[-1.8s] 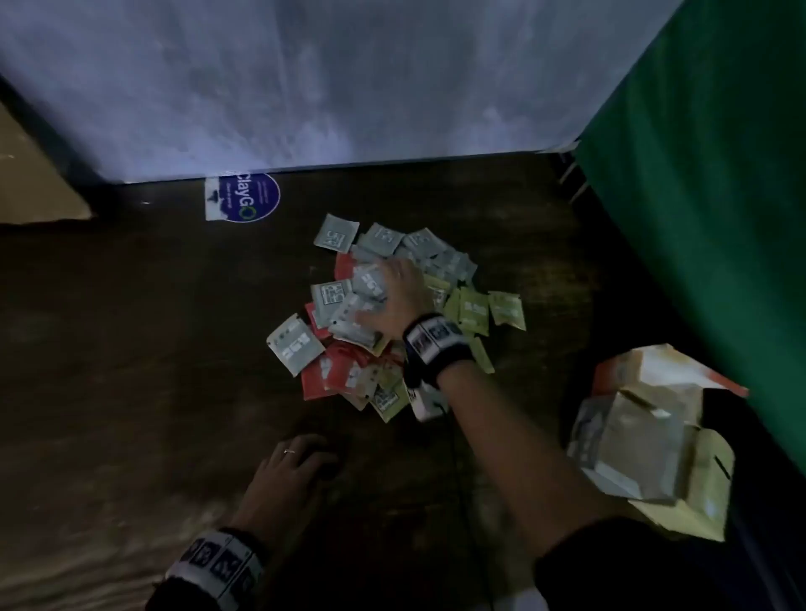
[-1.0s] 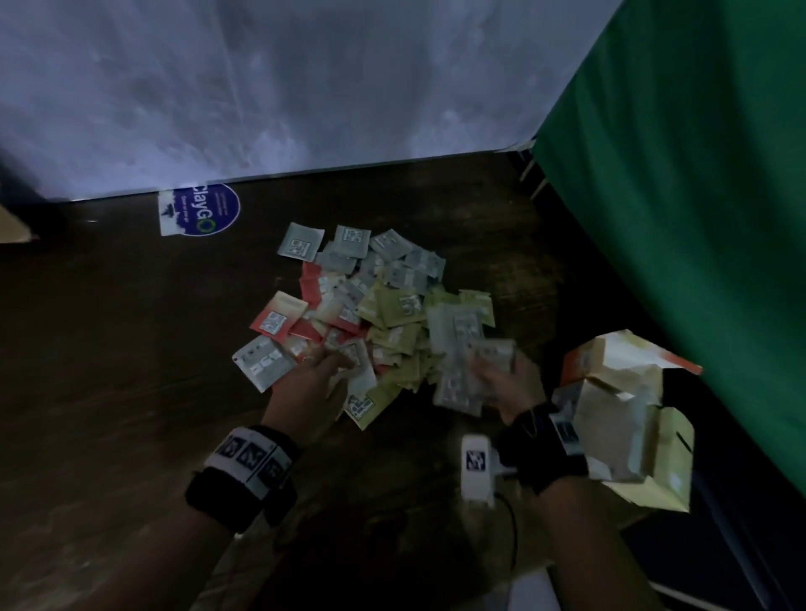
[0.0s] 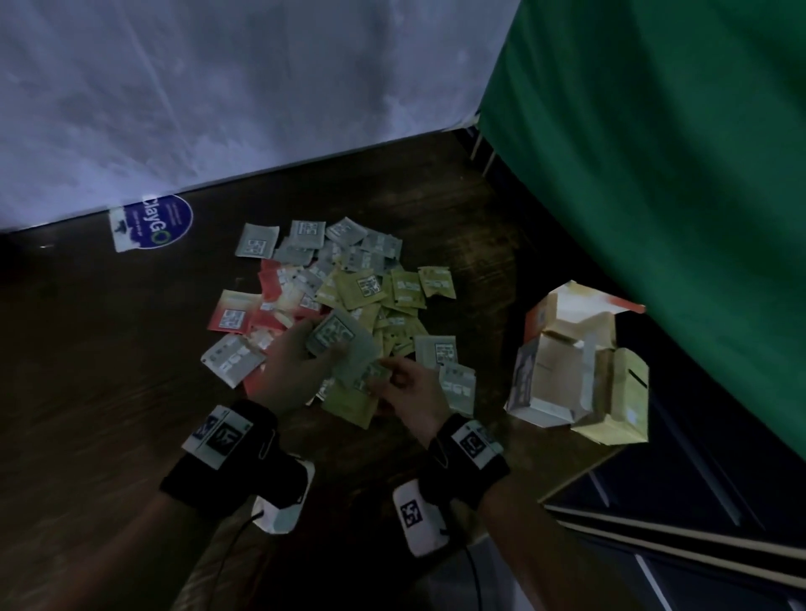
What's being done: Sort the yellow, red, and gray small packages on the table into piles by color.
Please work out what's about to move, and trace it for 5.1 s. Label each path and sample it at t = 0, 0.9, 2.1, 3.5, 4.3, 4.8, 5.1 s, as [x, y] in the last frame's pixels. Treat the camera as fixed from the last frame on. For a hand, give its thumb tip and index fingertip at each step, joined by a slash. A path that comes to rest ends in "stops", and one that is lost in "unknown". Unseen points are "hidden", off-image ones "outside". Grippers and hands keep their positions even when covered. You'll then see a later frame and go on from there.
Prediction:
gray packet: [340, 340] [437, 386] hidden hidden [433, 387] stops
yellow packet: [355, 397] [375, 455] [375, 455] [375, 455] hidden hidden hidden
bunch of yellow packets: [368, 306] [368, 306] [372, 275] [412, 368] [355, 444] [360, 459] [360, 459]
small bunch of red packets: hidden hidden [346, 345] [364, 363] [336, 354] [347, 376] [370, 388]
left hand: [341, 341]/[337, 328] [373, 381]/[369, 316] [358, 307]/[353, 267] [377, 379]/[363, 384] [325, 354]/[322, 366] [338, 383]/[341, 351] [363, 392]/[376, 373]
right hand: [367, 379]/[369, 366] [454, 383]/[445, 377] [362, 286]/[365, 277] [402, 368]/[396, 369] [358, 419]/[387, 382] [358, 377]/[356, 369] [373, 394]/[374, 376]

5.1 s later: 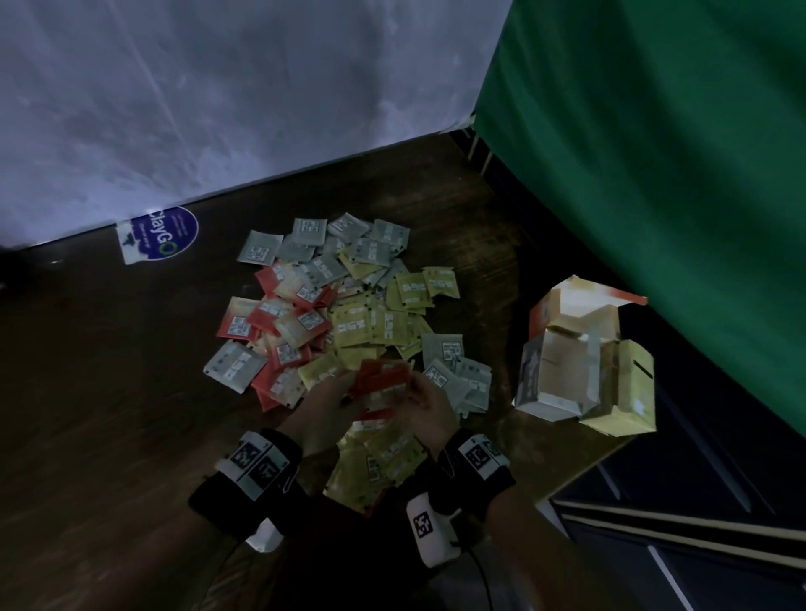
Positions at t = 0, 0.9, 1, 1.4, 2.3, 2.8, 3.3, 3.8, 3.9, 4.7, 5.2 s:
bunch of yellow packets: [374, 464] [374, 464] [374, 464] [374, 464] [374, 464] [360, 468] [326, 469] [315, 472] [317, 472] [297, 492] [289, 485]
small bunch of red packets: [380, 388] [499, 292] [492, 300] stops
bunch of yellow packets: [370, 325] [370, 325] [370, 325] [352, 324] [364, 357] [331, 445] [330, 449] [331, 446] [333, 446] [327, 450] [317, 454]
red packet: hidden hidden hidden hidden hidden hidden [350, 513] [350, 476] [349, 477] [429, 372] [484, 300]
left hand: [374, 392]/[386, 373] [334, 384]/[328, 352] [339, 392]/[328, 344] [340, 396]/[328, 346] [348, 326]/[356, 327] [318, 465]/[295, 421] [338, 495]/[348, 425] [323, 463]/[328, 415] [323, 465]/[330, 414] [349, 431]/[348, 387] [314, 391]/[306, 332]
right hand: [383, 393]/[384, 377] [451, 298]/[474, 276] [392, 317]/[415, 284] [337, 332]/[398, 292] [359, 374]/[367, 356] [371, 501]/[402, 442] [367, 504]/[382, 465] [329, 514]/[359, 430] [328, 511]/[360, 423] unknown

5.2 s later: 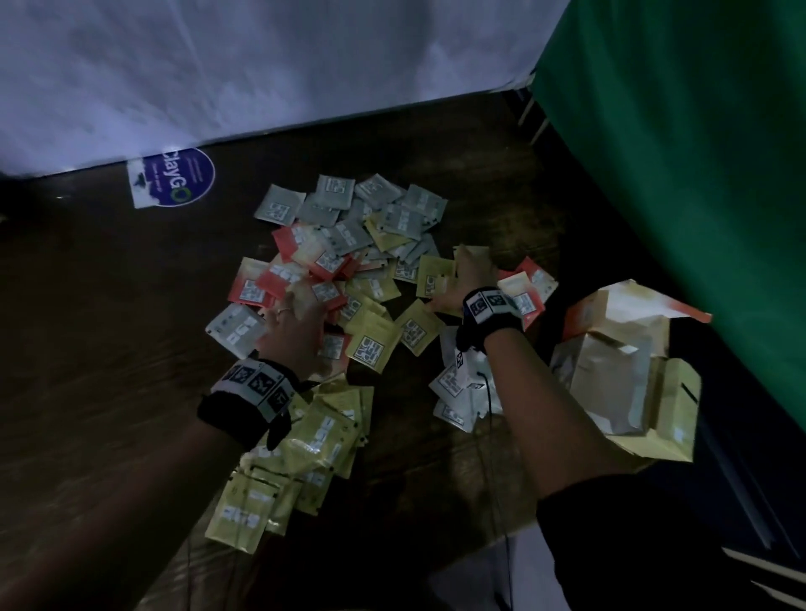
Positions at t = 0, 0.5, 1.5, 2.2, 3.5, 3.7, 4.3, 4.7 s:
red packet: hidden hidden [395, 296] [411, 298] [494, 293] [486, 287] [493, 295] [493, 295]
stack of red packets: hidden hidden hidden hidden hidden hidden [384, 253] [432, 310]
left hand: [326, 370]/[322, 305] [339, 312]/[337, 266] [322, 405]/[339, 393] [362, 313]/[304, 273] [363, 264]/[333, 226] [361, 265]/[348, 234] [378, 268]/[369, 262] [323, 280]/[317, 220]
right hand: [422, 304]/[461, 245] [425, 307]/[456, 263] [377, 331]/[422, 299] [406, 294]/[407, 296] [500, 296]/[535, 267] [474, 286]/[501, 259] [378, 257]/[371, 259] [439, 304]/[436, 302]

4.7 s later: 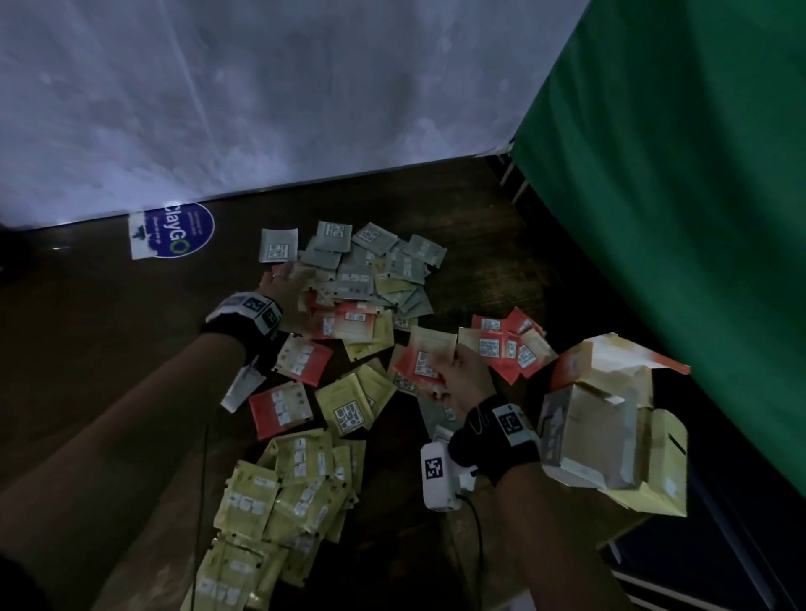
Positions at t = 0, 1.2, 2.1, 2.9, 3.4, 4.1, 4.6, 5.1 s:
stack of red packets: [423, 362] [429, 403] [430, 385] [430, 376] [431, 368] [434, 371] [428, 487] [513, 345]
left hand: [315, 330]/[311, 272] [360, 333]/[338, 316] [344, 302]/[343, 306] [344, 279]/[334, 274] [337, 311]/[322, 287] [367, 324]/[371, 320] [350, 393]/[359, 378] [349, 409]/[346, 362]
right hand: [430, 356]/[427, 354] [429, 379]/[436, 369] [420, 372]/[422, 365] [416, 358]/[422, 352] [416, 355]/[421, 349] [400, 340]/[403, 325] [409, 435]/[411, 415] [498, 322]/[530, 338]

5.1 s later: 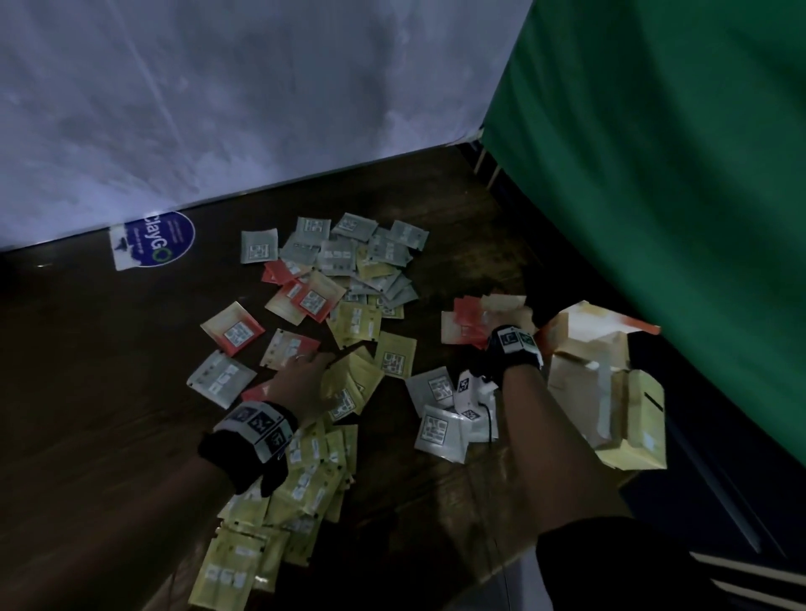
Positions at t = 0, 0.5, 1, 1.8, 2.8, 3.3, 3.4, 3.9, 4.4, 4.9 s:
stack of red packets: [485, 317] [438, 333] stops
yellow packet: [394, 355] [391, 349] [356, 406] [361, 427] stops
few yellow packets: [350, 383] [357, 382] [318, 427] [301, 426] stops
red packet: [290, 352] [290, 352] [290, 352] [292, 362] [436, 312] [458, 307] hidden hidden hidden hidden
red packet: [233, 329] [233, 329] [233, 329] [233, 329] [233, 329] [238, 326] [245, 320] [469, 311] hidden hidden
bunch of gray packets: hidden hidden hidden hidden hidden [398, 240] [398, 240] [398, 240] [387, 231] [375, 237]
left hand: [340, 396]/[334, 352] [343, 389]/[338, 362] [309, 420]/[304, 417] [276, 403]/[303, 335] [310, 356]/[314, 323] [248, 341]/[225, 322] [245, 318]/[232, 311] [352, 294]/[353, 283] [304, 329]/[277, 302] [303, 331]/[276, 299]
right hand: [480, 303]/[512, 317] [384, 361]/[401, 338] [368, 382]/[358, 375] [361, 418]/[368, 401] [445, 310]/[449, 312] [432, 310]/[451, 293] [394, 312]/[404, 295] [474, 311]/[479, 312] [365, 238]/[399, 210] [358, 254]/[389, 232]

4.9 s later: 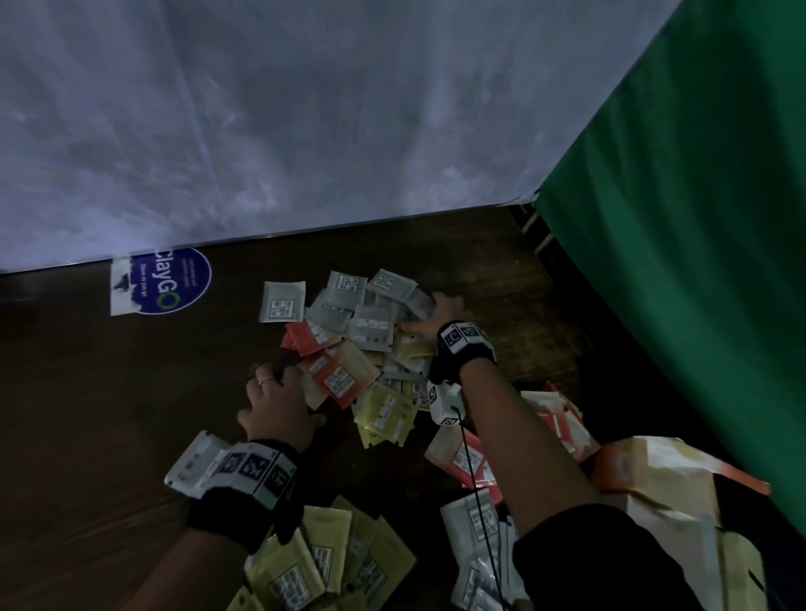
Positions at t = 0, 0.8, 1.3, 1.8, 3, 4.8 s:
bunch of gray packets: [419, 309] [425, 374] [383, 385] [380, 388] outside outside
left hand: [323, 417]/[294, 372] [413, 333]/[398, 345] [360, 369]/[354, 371] [356, 378]/[346, 374] [297, 488]/[284, 456] outside
right hand: [396, 326]/[433, 301] [424, 343]/[432, 337] [407, 350]/[456, 339] [438, 354]/[449, 344] outside/[520, 588] [396, 437]/[442, 388]

